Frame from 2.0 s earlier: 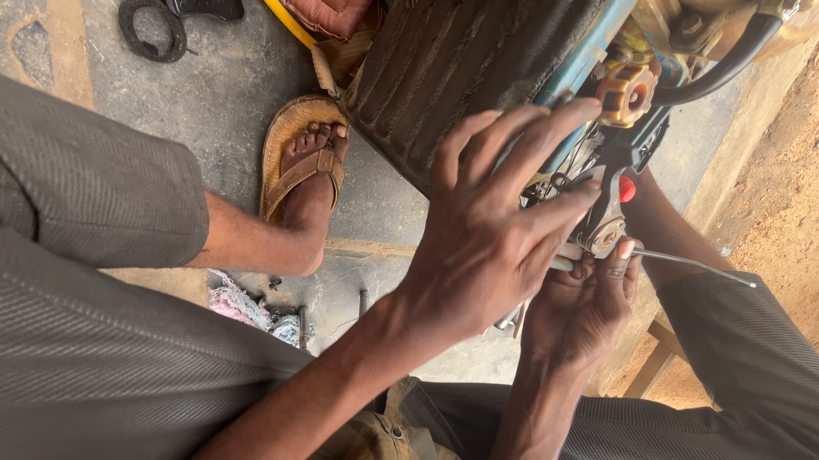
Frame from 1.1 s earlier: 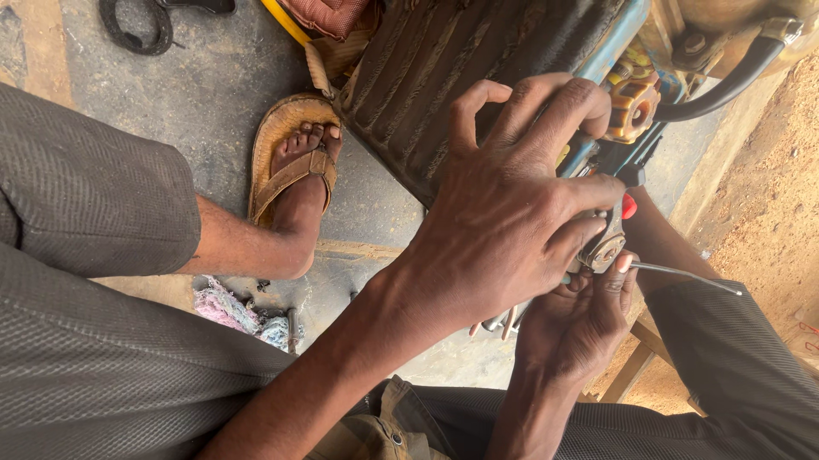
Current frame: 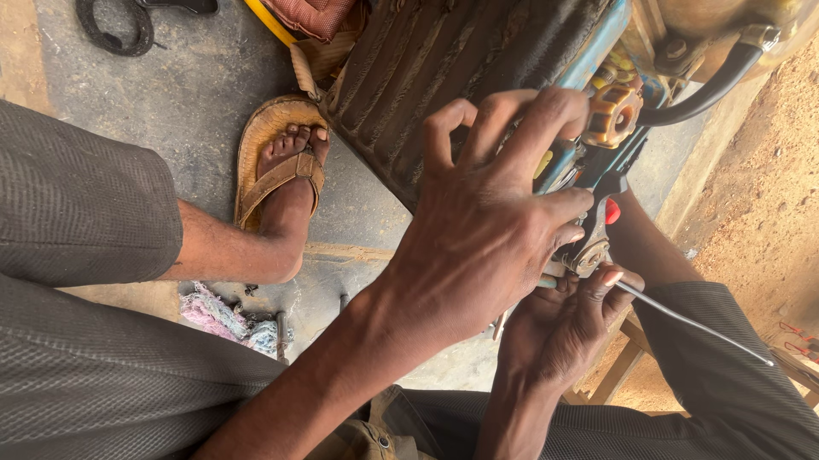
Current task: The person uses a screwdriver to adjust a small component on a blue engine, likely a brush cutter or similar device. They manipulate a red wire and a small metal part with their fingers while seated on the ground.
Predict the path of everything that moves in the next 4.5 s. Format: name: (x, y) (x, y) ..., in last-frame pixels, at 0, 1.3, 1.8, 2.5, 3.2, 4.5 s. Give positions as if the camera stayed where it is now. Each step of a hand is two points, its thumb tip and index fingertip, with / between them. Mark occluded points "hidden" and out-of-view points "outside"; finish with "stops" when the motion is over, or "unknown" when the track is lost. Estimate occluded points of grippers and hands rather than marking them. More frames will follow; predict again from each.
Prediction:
thin metal cable: (691, 322) (717, 321) (715, 317) (685, 296) (690, 282) hidden
left hand: (576, 240)/(578, 209) (582, 229)/(573, 229) (586, 243)/(582, 218) (554, 219)/(567, 197) (577, 195)/(577, 187) (621, 169)/(624, 155)
right hand: (614, 273)/(614, 264) (629, 270)/(630, 251) (623, 265)/(633, 238) (596, 247)/(605, 234) (607, 238)/(615, 233) (598, 179)/(654, 122)

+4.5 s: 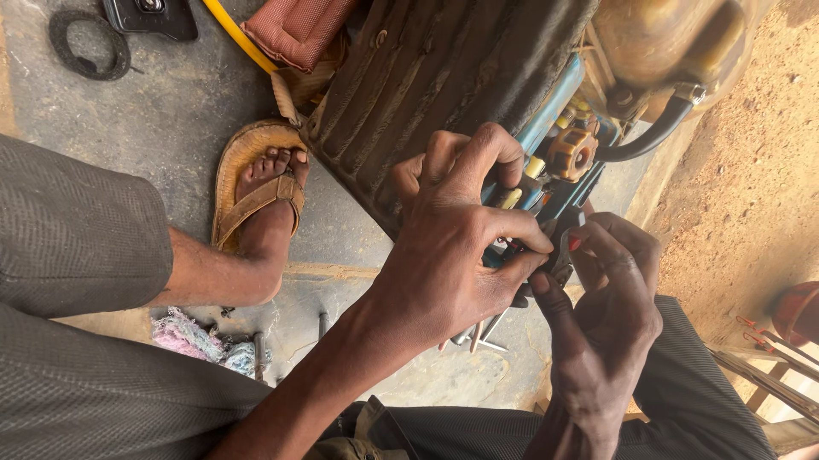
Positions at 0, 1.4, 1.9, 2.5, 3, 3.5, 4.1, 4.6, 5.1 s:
left hand: (543, 272)/(543, 261) (509, 258)/(521, 236) (501, 267)/(509, 252) (457, 255)/(449, 234) (463, 306)/(454, 253) (457, 306)/(463, 255) (446, 301)/(456, 246) (427, 288)/(428, 277) (440, 276)/(464, 246)
right hand: (523, 277)/(575, 220) (545, 261)/(579, 205) (516, 263)/(540, 206) (455, 236)/(465, 201) (462, 227)/(454, 206) (463, 235)/(463, 200) (472, 241)/(478, 202) (455, 237)/(463, 189) (471, 249)/(486, 179)

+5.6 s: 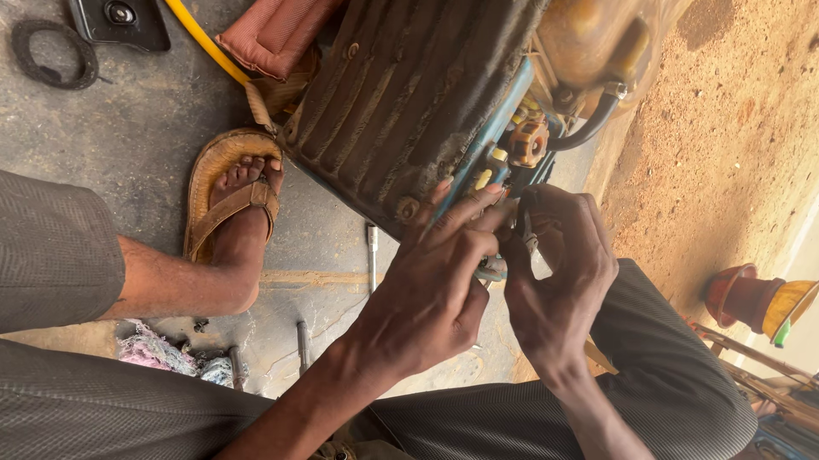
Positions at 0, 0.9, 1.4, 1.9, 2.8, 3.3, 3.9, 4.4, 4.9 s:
yellow screwdriver with green handle: (385, 337) (385, 337) (385, 337) (385, 337) (433, 360) (406, 386) (380, 326) stops
backpack sprayer with blue engine frame and yellow tank: (480, 109) (484, 163) (478, 193) (479, 200) (467, 171) (455, 170) (437, 174) stops
left hand: (476, 268)/(495, 243) (494, 296)/(511, 270) (513, 303)/(525, 289) (523, 308)/(537, 297) (522, 310)/(539, 304) (507, 326)/(522, 316) (506, 308)/(522, 299) stops
right hand: (511, 231)/(528, 196) (515, 282)/(532, 274) (593, 316)/(626, 310) (528, 175)/(539, 151) (538, 193)/(548, 168) (536, 211)/(548, 186) (524, 211)/(536, 184) stops

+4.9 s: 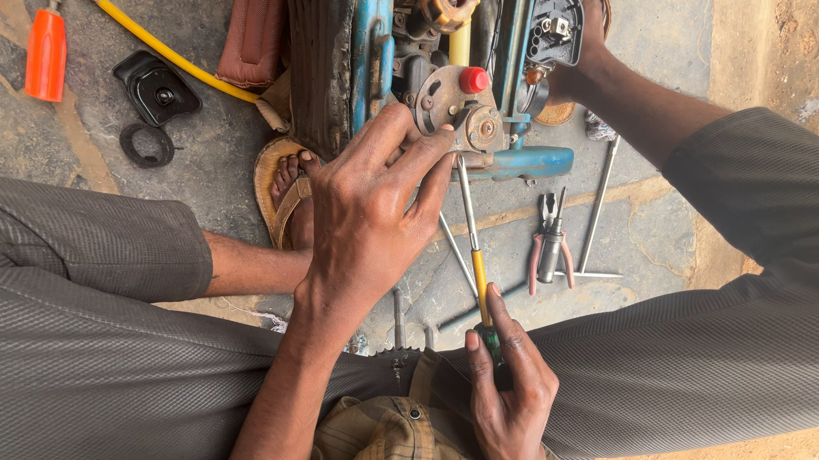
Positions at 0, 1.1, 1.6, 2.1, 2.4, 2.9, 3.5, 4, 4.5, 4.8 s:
yellow screwdriver with green handle: (479, 263) (281, 315) (349, 349) (367, 370) (439, 346) (483, 286) (473, 278) (474, 279) (471, 279) (462, 280)
left hand: (446, 158)/(451, 132) (302, 327)/(302, 290) (383, 365)/(390, 329) (453, 391)/(440, 378) (455, 377)/(465, 344) (469, 166)/(478, 127) (479, 151)/(505, 109) (479, 151)/(505, 110) (485, 149)/(507, 103) (489, 145)/(512, 102)
right hand: (509, 47)/(506, 1) (532, 32)/outside (540, 36)/outside (547, 42)/outside (549, 47)/outside (525, 222)/(541, 175) (509, 328)/(527, 290) (509, 333)/(526, 293) stops

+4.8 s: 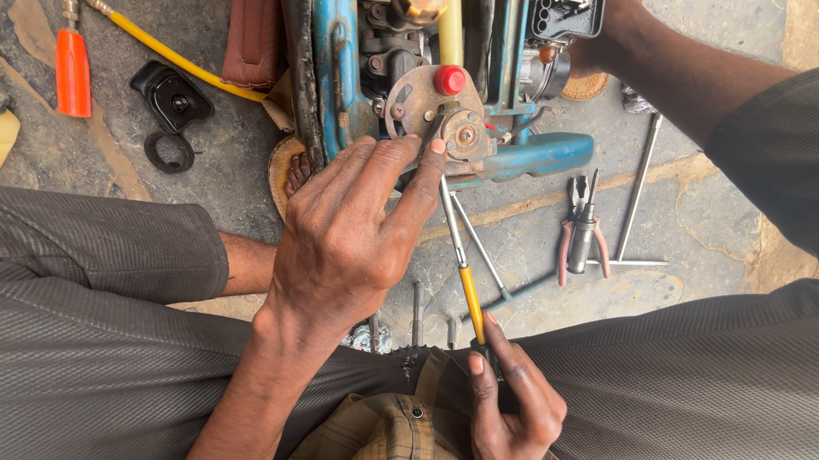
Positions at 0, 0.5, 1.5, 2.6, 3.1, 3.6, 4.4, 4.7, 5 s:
left hand: (426, 186)/(438, 146) (429, 175)/(445, 149) (441, 188)/(458, 161) (422, 185)/(462, 148) stops

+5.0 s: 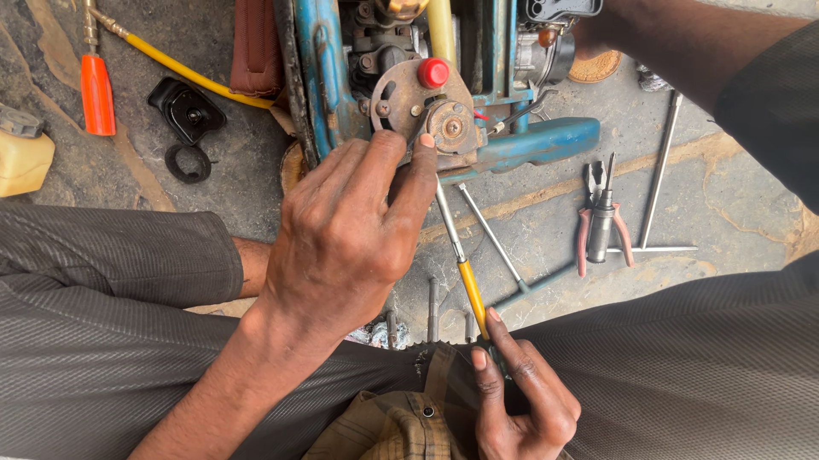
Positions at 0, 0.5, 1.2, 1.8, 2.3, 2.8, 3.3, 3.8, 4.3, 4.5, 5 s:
yellow screwdriver with green handle: (467, 275) (462, 277) (481, 273) (513, 263) (499, 277) (518, 304) (500, 287) (522, 278) (476, 311) (437, 242) (405, 245)
backpack sprayer with blue engine frame and yellow tank: (427, 74) (428, 75) (420, 64) (433, 42) (418, 2) outside (417, 25) (422, 23) (415, 19) (405, 22) (379, 30)
left hand: (407, 182)/(427, 139) (397, 189)/(425, 136) (395, 178)/(418, 131) (389, 190)/(431, 118) (420, 143)/(421, 111) (414, 121)/(414, 97) (416, 133)/(408, 122) (414, 148)/(437, 91) (387, 170)/(417, 95) (371, 186)/(403, 116) (355, 183)/(400, 109)
right hand: (480, 349)/(498, 311) (474, 356)/(488, 323) (511, 351)/(514, 316) (564, 349)/(568, 302) (536, 368)/(544, 319) (548, 385)/(561, 344) (530, 360)/(535, 329) (541, 357)/(553, 325) (522, 381)/(516, 332) (484, 301)/(458, 246) (466, 188)/(465, 137)

